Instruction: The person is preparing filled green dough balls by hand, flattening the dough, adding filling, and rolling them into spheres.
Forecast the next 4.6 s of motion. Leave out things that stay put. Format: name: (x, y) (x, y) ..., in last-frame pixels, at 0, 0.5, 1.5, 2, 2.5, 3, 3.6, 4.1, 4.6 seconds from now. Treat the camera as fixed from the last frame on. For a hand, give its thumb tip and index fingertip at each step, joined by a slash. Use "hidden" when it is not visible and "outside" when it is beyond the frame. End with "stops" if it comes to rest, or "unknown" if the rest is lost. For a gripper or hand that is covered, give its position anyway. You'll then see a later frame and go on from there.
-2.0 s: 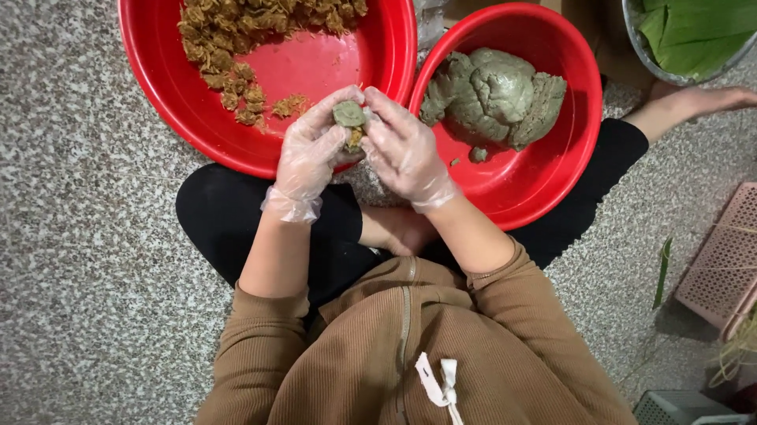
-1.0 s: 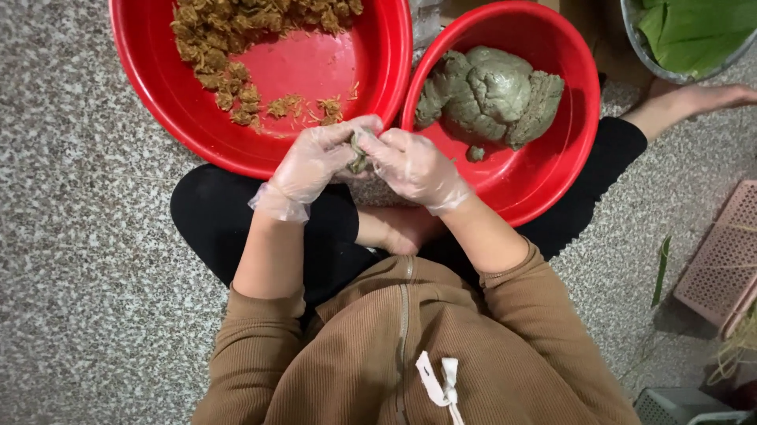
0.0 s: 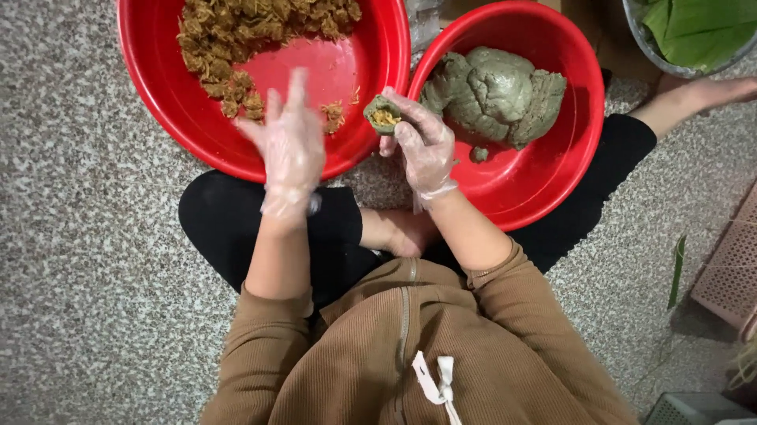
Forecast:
green filled dough ball: (383, 116) (371, 119) (381, 179) (377, 178) (380, 155) (379, 158) (375, 136) (380, 135) (371, 126)
left hand: (314, 123)/(305, 68) (369, 142)/(364, 87) (370, 191)/(388, 155) (369, 186)/(386, 157) (390, 178)/(386, 136) (391, 182)/(386, 140) (359, 126)/(380, 118) (368, 126)/(384, 120) (357, 125)/(366, 111)
right hand: (399, 127)/(393, 98) (366, 148)/(386, 106) (389, 205)/(357, 135) (385, 199)/(371, 141) (379, 169)/(387, 141) (385, 151)/(382, 146) (378, 163)/(387, 134) (381, 154)/(380, 142) (375, 149)/(372, 130)

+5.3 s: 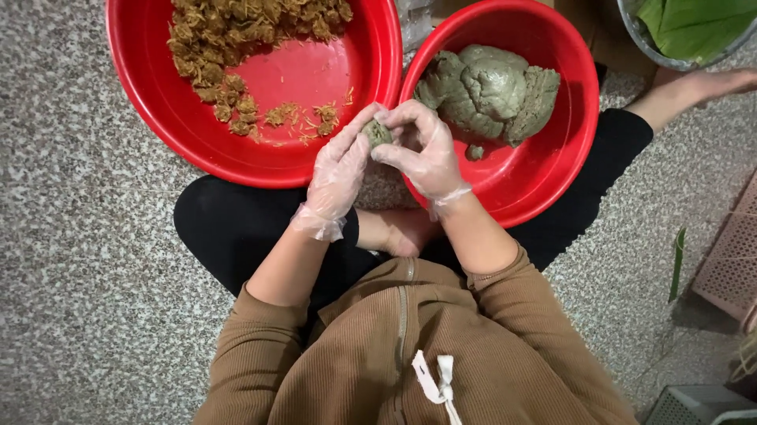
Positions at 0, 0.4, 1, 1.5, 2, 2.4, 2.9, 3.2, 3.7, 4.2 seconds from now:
green filled dough ball: (376, 133) (369, 136) (371, 138) (374, 139) (377, 142) (387, 150) (399, 183) (421, 183) (459, 190) (444, 182)
left hand: (373, 135)/(378, 106) (355, 127)/(367, 109) (360, 131)/(377, 116) (365, 130)/(380, 120) (358, 129)/(380, 131) (387, 155)/(394, 127) (392, 191)/(405, 161) (412, 195)/(425, 165) (464, 205)/(469, 174) (439, 196)/(443, 172)
right hand: (371, 153)/(387, 125) (368, 165)/(376, 120) (367, 157)/(381, 134) (369, 158)/(379, 136) (369, 162)/(384, 124) (386, 173)/(398, 136) (399, 190)/(399, 177) (411, 204)/(420, 173) (457, 196)/(465, 187) (456, 190)/(461, 187)

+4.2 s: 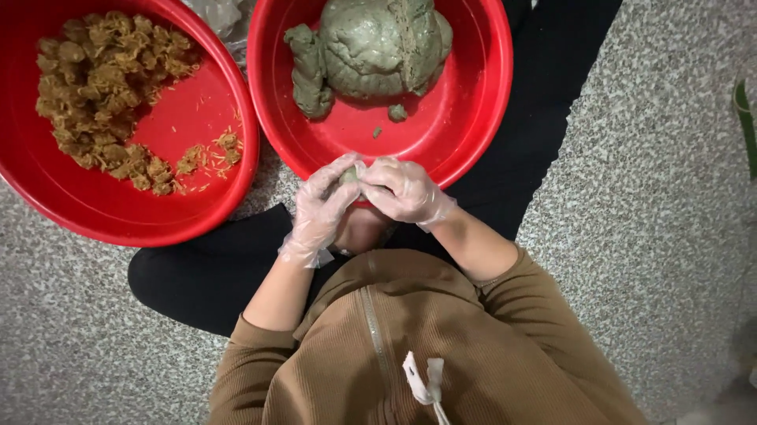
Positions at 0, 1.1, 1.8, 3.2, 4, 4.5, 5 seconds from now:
green filled dough ball: (350, 176) (342, 172) (334, 175) (348, 183) (351, 180) (344, 187) (336, 176)
left hand: (359, 187)/(353, 161) (326, 164)/(335, 142) (325, 170)/(337, 151) (348, 197)/(341, 163) (352, 194)/(342, 165) (329, 180)/(336, 154) (328, 166)/(339, 149)
right hand: (359, 183)/(360, 180) (335, 195)/(339, 152) (331, 205)/(329, 158) (348, 194)/(347, 167) (355, 200)/(354, 156) (352, 194)/(349, 175) (365, 163)/(370, 167)

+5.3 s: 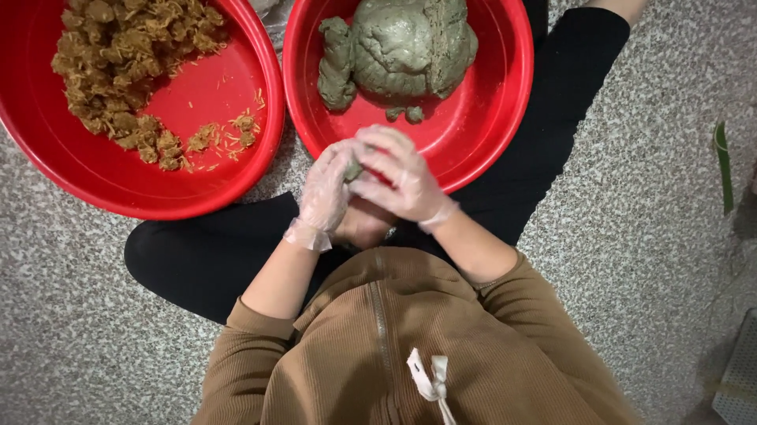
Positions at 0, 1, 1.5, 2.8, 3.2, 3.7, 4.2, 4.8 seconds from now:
small piece of green dough: (414, 114) (414, 114) (414, 114) (414, 114) (414, 114) hidden hidden (451, 105)
left hand: (357, 166)/(360, 148) (340, 150)/(360, 135) (328, 132)/(357, 140) outside outside (334, 136)/(348, 132) (323, 136)/(334, 127) (331, 135)/(341, 127)
right hand: (357, 176)/(359, 153) (353, 178)/(357, 140) (418, 133)/(407, 105) (438, 112)/(413, 121) (426, 121)/(443, 116) (396, 112)/(412, 113) (374, 141)/(386, 136) (449, 113)/(454, 103)

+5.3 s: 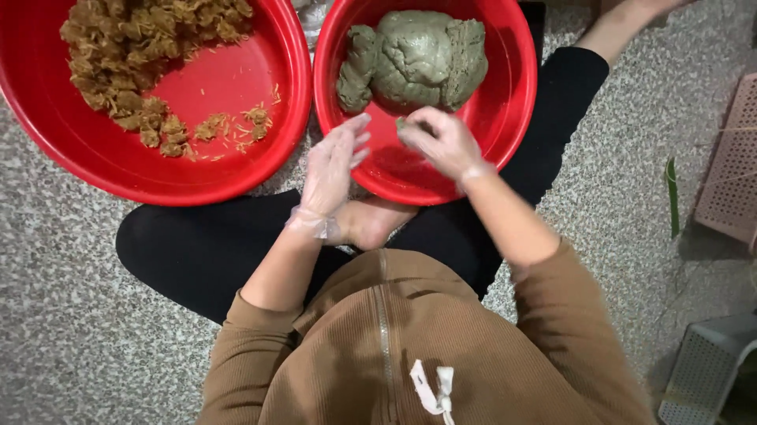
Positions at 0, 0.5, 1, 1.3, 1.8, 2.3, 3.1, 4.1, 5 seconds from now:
small piece of green dough: (405, 124) (427, 154) (421, 160) (417, 163) (412, 168) (395, 183) (45, 200) (87, 178) (53, 180)
clump of brown shredded filling: hidden hidden hidden hidden hidden hidden hidden (178, 150) (155, 156)
left hand: (346, 126)/(366, 115) (394, 128)/(398, 101) (361, 114)/(405, 101) (351, 119)/(388, 94) (379, 171)/(385, 162) (381, 177)/(400, 179) (106, 182)/(105, 158) (187, 158)/(171, 138) (148, 157)/(135, 136)
right hand: (405, 138)/(406, 126) (397, 131)/(410, 84) (353, 164)/(373, 91) (360, 173)/(379, 89) (384, 160)/(397, 109) (370, 182)/(363, 166) (255, 129)/(245, 107) (187, 168)/(161, 142) (217, 116)/(209, 103)

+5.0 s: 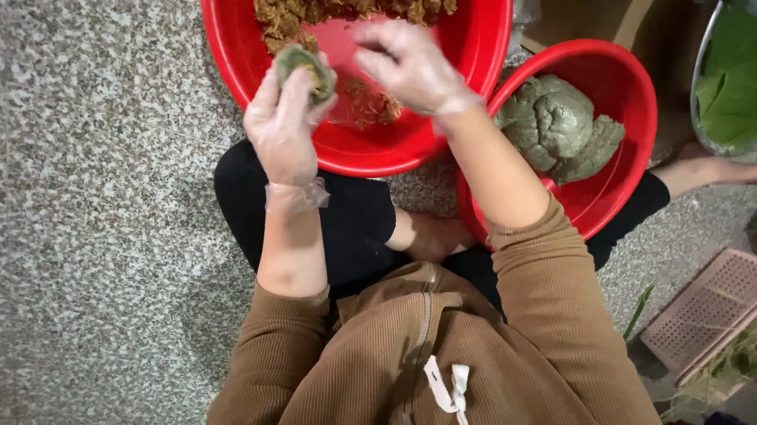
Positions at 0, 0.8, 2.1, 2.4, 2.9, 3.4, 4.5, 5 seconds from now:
small piece of green dough: (303, 74) (294, 72) (310, 72) (307, 72) (350, 95) (354, 97) (342, 89) (357, 100)
clump of brown shredded filling: (311, 79) (298, 78) (314, 72) (311, 73) (355, 98) hidden hidden hidden
pinch of loose filling shreds: hidden hidden (361, 141) (349, 140) (375, 100) hidden (353, 106) (364, 105)
left hand: (307, 77)/(305, 48) (286, 79)/(289, 57) (292, 82)/(296, 52) (290, 82)/(289, 52) (336, 92)/(350, 72) (351, 94)/(358, 73) (340, 91)/(345, 68) (357, 110)/(360, 80)
right hand: (368, 68)/(363, 50) (345, 123)/(345, 123) (343, 136)/(334, 137) (356, 136)/(353, 138) (380, 88)/(368, 83) (373, 107)/(349, 88) (345, 116)/(342, 78) (357, 130)/(361, 107)

